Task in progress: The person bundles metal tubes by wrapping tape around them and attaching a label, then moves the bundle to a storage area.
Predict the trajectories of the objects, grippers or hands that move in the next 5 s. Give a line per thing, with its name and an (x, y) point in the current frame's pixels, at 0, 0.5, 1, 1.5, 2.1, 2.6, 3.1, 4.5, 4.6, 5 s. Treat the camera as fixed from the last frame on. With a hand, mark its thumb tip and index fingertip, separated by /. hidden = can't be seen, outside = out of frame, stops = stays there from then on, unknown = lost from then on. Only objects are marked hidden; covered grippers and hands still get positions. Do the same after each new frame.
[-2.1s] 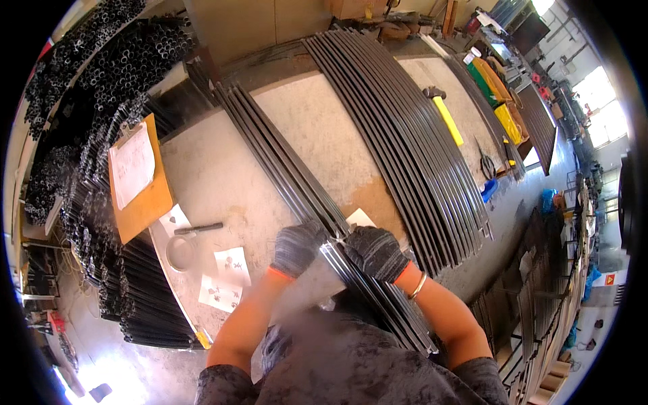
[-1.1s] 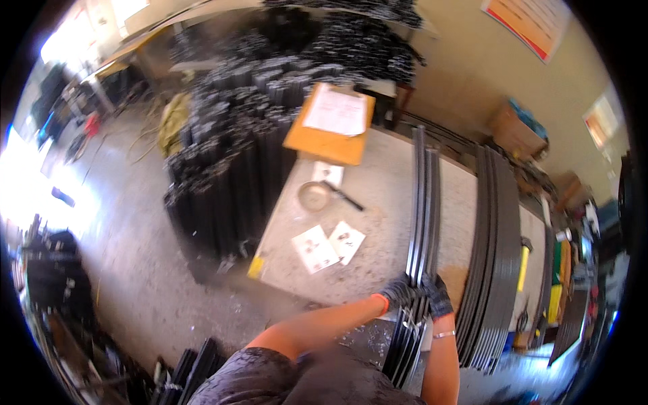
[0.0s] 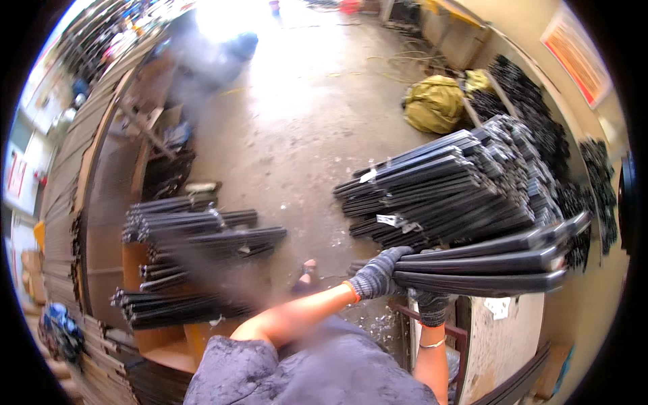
taped bundle of dark metal tubes: (446, 269) (330, 220) (304, 226) (255, 269) (224, 313) (216, 360) (208, 353) hidden hidden hidden
left hand: (407, 281)/(412, 250) (321, 222)/(319, 196) (313, 226)/(299, 210) (261, 267)/(238, 257) (229, 316)/(208, 312) (201, 369)/(182, 370) (179, 361)/(169, 366) (293, 181)/(291, 182) (323, 189)/(324, 187) (426, 276)/(436, 264)
right hand: (403, 281)/(416, 262) (325, 242)/(322, 225) (293, 235)/(290, 232) (261, 282)/(245, 272) (359, 235)/(351, 220) (387, 243)/(383, 233) (382, 236)/(380, 229) (349, 359)/(350, 363) (351, 363)/(353, 367) (483, 329)/(489, 327)

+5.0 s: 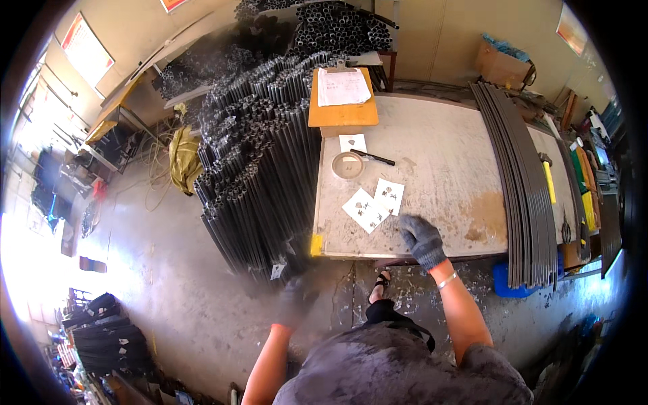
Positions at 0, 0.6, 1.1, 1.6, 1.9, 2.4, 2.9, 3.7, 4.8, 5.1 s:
long strip of clear tape: hidden hidden hidden hidden hidden (412, 171) hidden hidden (273, 141) (288, 165)
left hand: (316, 292)/(307, 277) (326, 206)/(318, 193) (310, 188)/(311, 188) (300, 173)/(303, 174) (306, 179)/(308, 181) (310, 178)/(312, 180) (325, 227)/(334, 218) (278, 64)/(295, 63) (158, 149)/(163, 149) (234, 162)/(225, 149)
right hand: (404, 233)/(406, 223) (390, 151)/(391, 139) (415, 175)/(421, 167) (415, 173)/(419, 169) (415, 172)/(419, 169) (417, 167)/(420, 166) (371, 149)/(361, 154) (431, 147)/(431, 149) (362, 136)/(359, 137) (339, 158)/(336, 155)

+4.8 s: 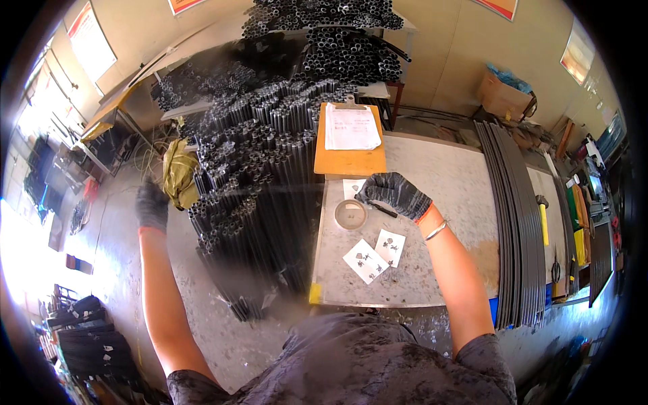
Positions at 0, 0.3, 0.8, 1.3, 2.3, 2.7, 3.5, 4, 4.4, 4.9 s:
white handwritten paper label: (366, 261) (366, 261) (366, 261) (366, 261) (366, 261) (366, 261) (366, 261) (366, 261) (366, 261) (378, 257)
long strip of clear tape: (273, 189) (291, 224) (334, 203) (313, 218) (298, 210) (293, 207) (308, 259) (340, 280) (365, 296) (391, 305)
left hand: (150, 180)/(155, 180) (232, 208)/(223, 193) (318, 206)/(316, 214) (301, 209)/(304, 214) (317, 228)/(322, 231) (282, 219)/(287, 218) (305, 263)/(307, 262) (340, 283)/(345, 284) (369, 296)/(365, 296) (357, 272)/(365, 255)
right hand: (368, 194)/(364, 194) (345, 221)/(341, 216) (377, 206)/(378, 203) (323, 238)/(321, 237) (371, 187)/(369, 196) (372, 160)/(375, 152) (479, 229)/(478, 230) (469, 331)/(477, 322) (373, 303)/(371, 287) (411, 299)/(411, 293)

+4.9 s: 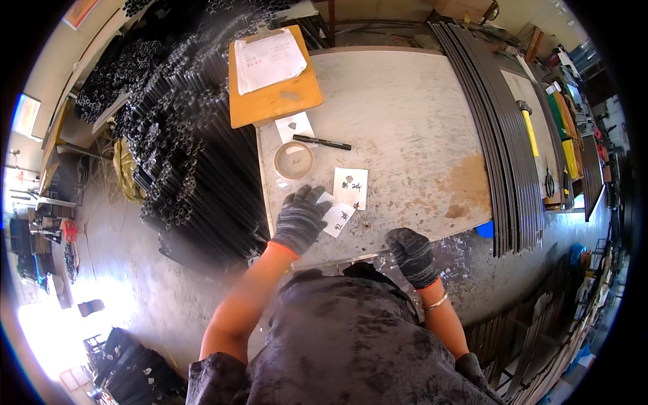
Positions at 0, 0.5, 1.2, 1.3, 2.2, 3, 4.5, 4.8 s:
white handwritten paper label: (350, 188) (351, 189) (375, 211) (374, 215) (364, 208) (360, 244) (358, 214) (333, 200)
long strip of clear tape: (370, 255) (383, 252) hidden hidden hidden hidden hidden hidden
left hand: (322, 223)/(326, 202) (340, 182)/(338, 162) (365, 213)/(357, 187) (368, 211)/(363, 190) (370, 217)/(373, 182) (347, 219)/(361, 215) (347, 220)/(340, 211) (343, 218)/(336, 210)
right hand: (392, 244)/(391, 237) (418, 245)/(419, 240) (395, 208)/(397, 203) (397, 210)/(398, 205) (375, 213)/(377, 205) (370, 211)/(360, 194) (363, 203)/(361, 188) (357, 209)/(364, 208)

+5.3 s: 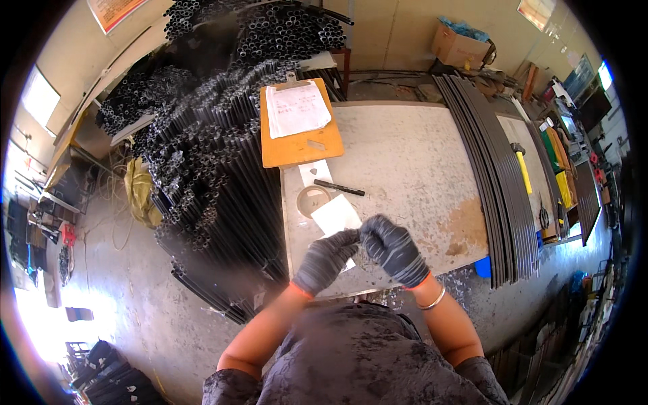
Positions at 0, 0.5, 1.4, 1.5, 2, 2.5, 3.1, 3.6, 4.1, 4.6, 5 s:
white handwritten paper label: (336, 218) (347, 247) (362, 221) (361, 219) (408, 226) (411, 218) (395, 235) (416, 254) (422, 236) (472, 229) (484, 216)
long strip of clear tape: hidden hidden hidden hidden hidden hidden hidden hidden (446, 235) (450, 199) hidden
left hand: (358, 246)/(359, 237) (347, 239)/(346, 241) (352, 246)/(355, 246) (350, 241)/(354, 243) (395, 244)/(395, 242) (401, 220)/(400, 225) (388, 238)/(378, 231) (330, 227)/(331, 220) (415, 214)/(418, 214) (468, 200)/(467, 205) (483, 201)/(480, 202)
right hand: (366, 238)/(366, 233) (354, 247)/(352, 232) (363, 243)/(362, 235) (363, 247)/(364, 236) (401, 253)/(408, 244) (464, 246)/(471, 230) (406, 241)/(401, 226) (420, 246)/(414, 243) (463, 214)/(466, 208) (478, 222)/(459, 209) (498, 200)/(491, 193)

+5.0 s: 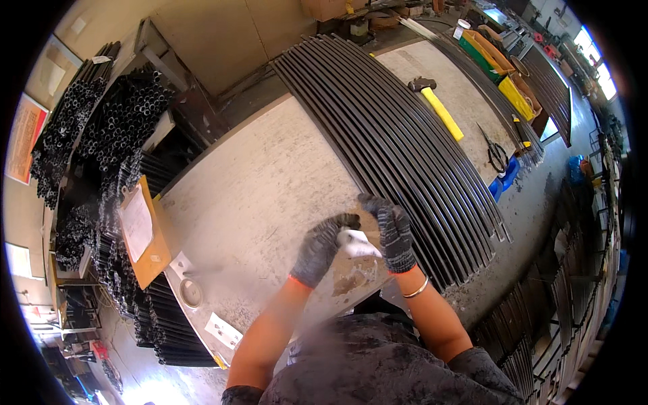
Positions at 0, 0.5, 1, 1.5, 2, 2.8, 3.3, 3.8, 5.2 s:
white handwritten paper label: (358, 244) (352, 221) (351, 222) (345, 227) (361, 214) (359, 202) (364, 209) (366, 206) (369, 197)
bunch of loose dark metal tubes: (373, 180) (361, 195) (353, 189) (348, 190) (348, 187) (347, 177) stops
left hand: (344, 230)/(353, 221) (330, 197)/(333, 183) (336, 200)/(337, 184) (332, 197)/(334, 181) (333, 199)/(335, 183) stops
right hand: (376, 210)/(366, 200) (366, 201)/(372, 189) (373, 195)/(368, 178) (365, 209)/(362, 186) (379, 181)/(379, 164) (377, 169)/(386, 151) (377, 175)/(380, 167) (379, 167)/(381, 156) (381, 155)/(384, 152)

